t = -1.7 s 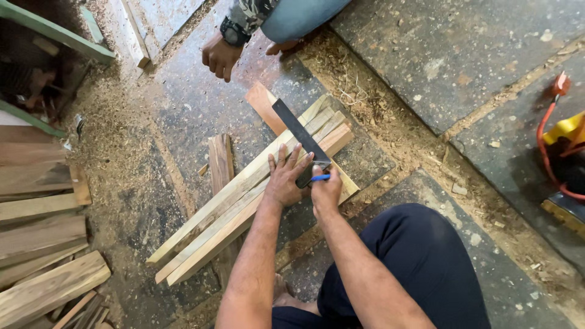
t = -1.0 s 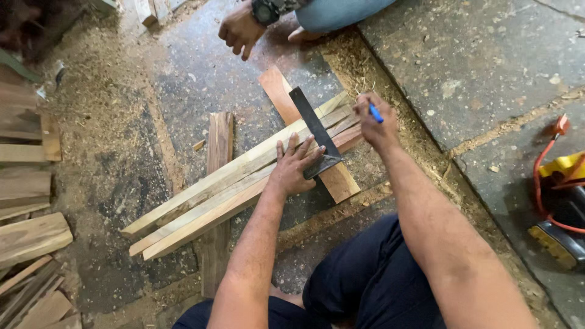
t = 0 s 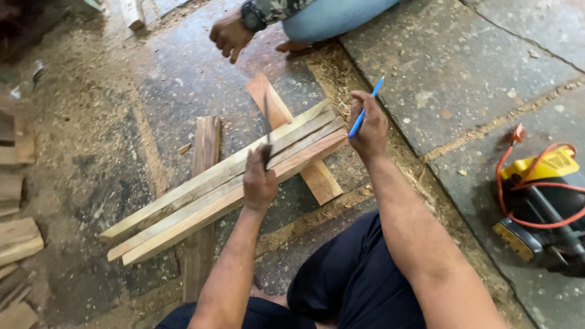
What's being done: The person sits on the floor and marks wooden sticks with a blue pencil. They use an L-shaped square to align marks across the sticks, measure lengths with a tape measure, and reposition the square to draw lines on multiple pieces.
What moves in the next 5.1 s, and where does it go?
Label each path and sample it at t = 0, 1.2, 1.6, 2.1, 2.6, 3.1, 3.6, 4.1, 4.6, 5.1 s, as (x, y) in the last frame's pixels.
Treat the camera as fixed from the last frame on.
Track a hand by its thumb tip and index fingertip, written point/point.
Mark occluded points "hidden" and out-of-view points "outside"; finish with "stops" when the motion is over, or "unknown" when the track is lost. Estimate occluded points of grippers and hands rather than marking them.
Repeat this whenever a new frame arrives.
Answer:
black L-shaped try square: (267, 133) (47, 227) (72, 235) (47, 224) (274, 147) (278, 141) (290, 138) (292, 147) stops
blue pencil: (366, 109) (63, 191) (87, 213) (91, 192) (326, 172) (313, 166) (310, 176) (335, 160) (346, 158) (345, 161)
left hand: (267, 168)/(262, 145) (237, 167)/(233, 151) (237, 168)/(234, 153) (247, 170)/(237, 154) (235, 195)/(210, 178) (252, 150)/(241, 140) (269, 129)/(257, 122) (268, 134)/(261, 121) stops
right hand: (354, 100)/(355, 92) (76, 206)/(56, 200) (81, 214)/(80, 210) (99, 208)/(72, 197) (307, 182)/(310, 158) (301, 176)/(305, 153) (313, 190)/(307, 162) (322, 154)/(331, 140) (329, 146)/(333, 132) (329, 150)/(330, 135)

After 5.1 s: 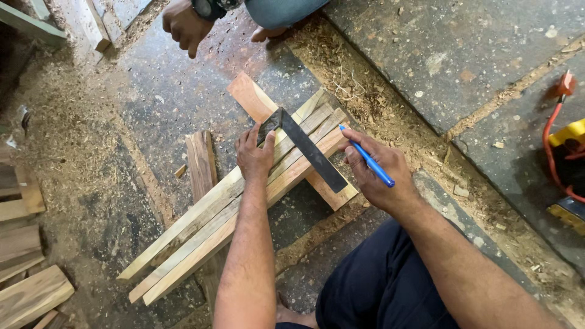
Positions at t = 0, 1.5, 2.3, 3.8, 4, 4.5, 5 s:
black L-shaped try square: (303, 143) (399, 54) (391, 64) (395, 74) (396, 72) (396, 66) (377, 63)
blue pencil: (368, 159) (419, 96) (413, 100) (422, 113) (424, 112) (420, 103) (409, 102)
left hand: (274, 135)/(258, 124) (299, 180)/(274, 141) (300, 181)/(275, 142) (300, 178)/(277, 139) (302, 179)/(278, 140) (301, 177)/(277, 139) (305, 174)/(279, 136)
right hand: (347, 151)/(345, 130) (406, 100)/(418, 94) (402, 110)/(412, 97) (406, 127)/(422, 108) (408, 125)/(424, 107) (407, 116)/(422, 99) (391, 112)/(405, 91)

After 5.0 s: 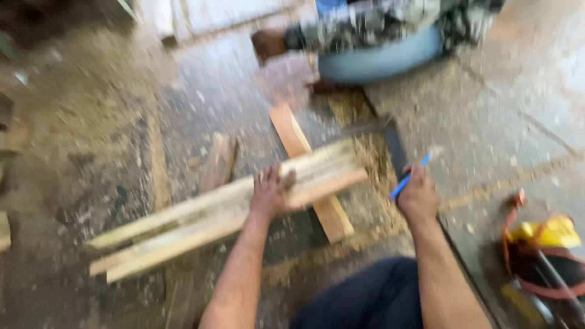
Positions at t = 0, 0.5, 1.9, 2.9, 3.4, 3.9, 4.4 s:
black L-shaped try square: (393, 140) (331, 155) (322, 179) (324, 180) (325, 178) (325, 172) (262, 242)
blue pencil: (409, 177) (356, 189) (392, 185) (347, 183) (352, 180) (374, 178) (306, 227)
left hand: (303, 209)/(294, 168) (305, 201)/(291, 161) (294, 165)/(286, 152) (297, 165)/(288, 152) (300, 163)/(291, 150) (298, 160)/(286, 150) (243, 259)/(224, 244)
right hand: (393, 180)/(409, 167) (344, 194)/(352, 181) (372, 178)/(369, 174) (336, 183)/(334, 178) (341, 179)/(338, 175) (359, 176)/(361, 170) (308, 241)/(297, 221)

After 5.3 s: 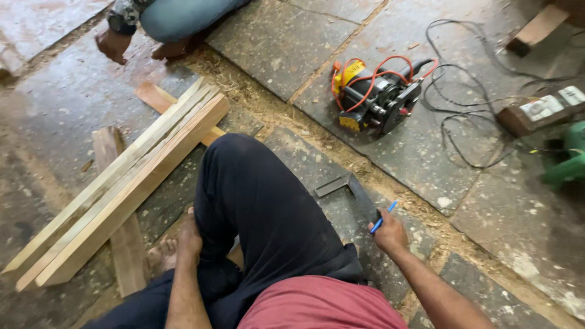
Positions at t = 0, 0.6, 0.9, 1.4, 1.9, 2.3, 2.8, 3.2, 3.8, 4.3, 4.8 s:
blue pencil: (383, 218) hidden hidden hidden (255, 168) (207, 196) (186, 129) (148, 194) (206, 99) (211, 118) (183, 131)
tape measure: hidden (250, 187) (251, 187) (252, 187) (254, 187) (204, 221) (161, 221) (149, 229) (87, 239) (96, 235) (108, 214)
left hand: (193, 213)/(190, 207) (167, 266)/(154, 255) (212, 264)/(202, 266) (248, 222)/(244, 229) (194, 197)/(202, 188) (216, 218)/(195, 195) (176, 217)/(180, 217) (160, 223)/(165, 223) (112, 229)/(109, 227) (113, 226)/(112, 230) (126, 213)/(124, 220)
right hand: (367, 223)/(378, 206) (249, 218)/(236, 203) (238, 201)/(233, 185) (268, 140)/(268, 132) (260, 191)/(247, 178) (210, 215)/(205, 208) (181, 147)/(181, 135) (142, 209)/(135, 203) (185, 93)/(191, 103) (201, 123)/(207, 110) (174, 140)/(178, 129)

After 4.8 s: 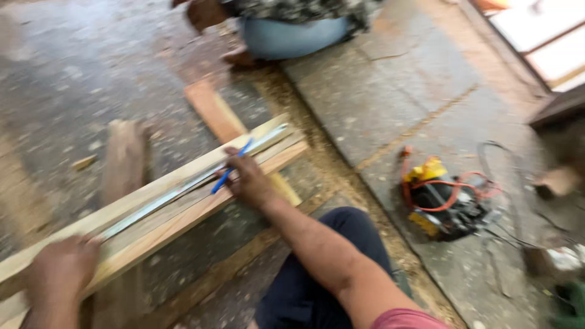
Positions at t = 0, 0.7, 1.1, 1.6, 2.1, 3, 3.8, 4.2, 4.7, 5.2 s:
blue pencil: (231, 167) (227, 179) (226, 180) (225, 180) (225, 180) (233, 170) (234, 164) (239, 161) (239, 160) (239, 169)
tape measure: (84, 247) (86, 242) (88, 240) (88, 239) (90, 238) (90, 231) outside outside outside outside
left hand: (98, 238)/(87, 244) (99, 231)/(91, 232) (103, 232)/(92, 234) (101, 230)/(91, 232) (103, 229)/(91, 232) (106, 221)/(103, 221) outside outside (4, 271)/(0, 275) (5, 276)/(4, 284)
right hand: (215, 174)/(227, 163) (217, 194)/(209, 169) (215, 196)/(213, 170) (214, 196)/(213, 169) (214, 196)/(213, 170) (222, 188)/(224, 163) (223, 182)/(223, 150) (227, 179)/(235, 162) (228, 176)/(235, 161) (227, 182)/(232, 165)

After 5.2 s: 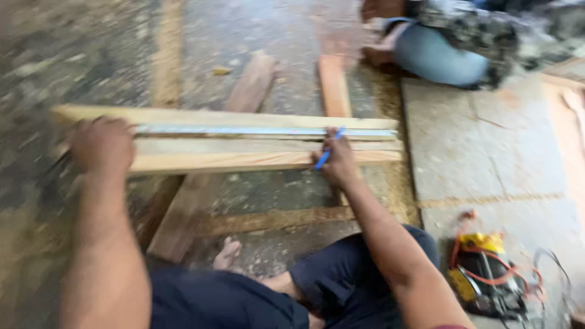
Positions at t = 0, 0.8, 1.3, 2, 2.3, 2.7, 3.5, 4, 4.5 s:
blue pencil: (329, 149) (330, 146) (331, 147) (182, 130) (187, 132) (185, 133) (180, 135) (273, 150) (280, 219)
tape measure: (117, 133) (121, 131) (118, 132) (125, 127) (128, 127) (125, 128) (121, 129) (139, 145) (259, 230)
left hand: (128, 127)/(123, 132) (128, 126)/(120, 136) (119, 133)/(117, 135) (137, 119)/(136, 120) (137, 119)/(137, 120) (134, 121)/(136, 123) (134, 125)/(133, 127) (163, 143)/(158, 144) (272, 242)/(264, 232)
right hand: (314, 154)/(325, 143) (313, 152)/(328, 134) (329, 144)/(333, 126) (168, 132)/(168, 127) (173, 132)/(172, 127) (169, 133)/(169, 128) (166, 133)/(164, 129) (264, 155)/(266, 148) (284, 243)/(279, 232)

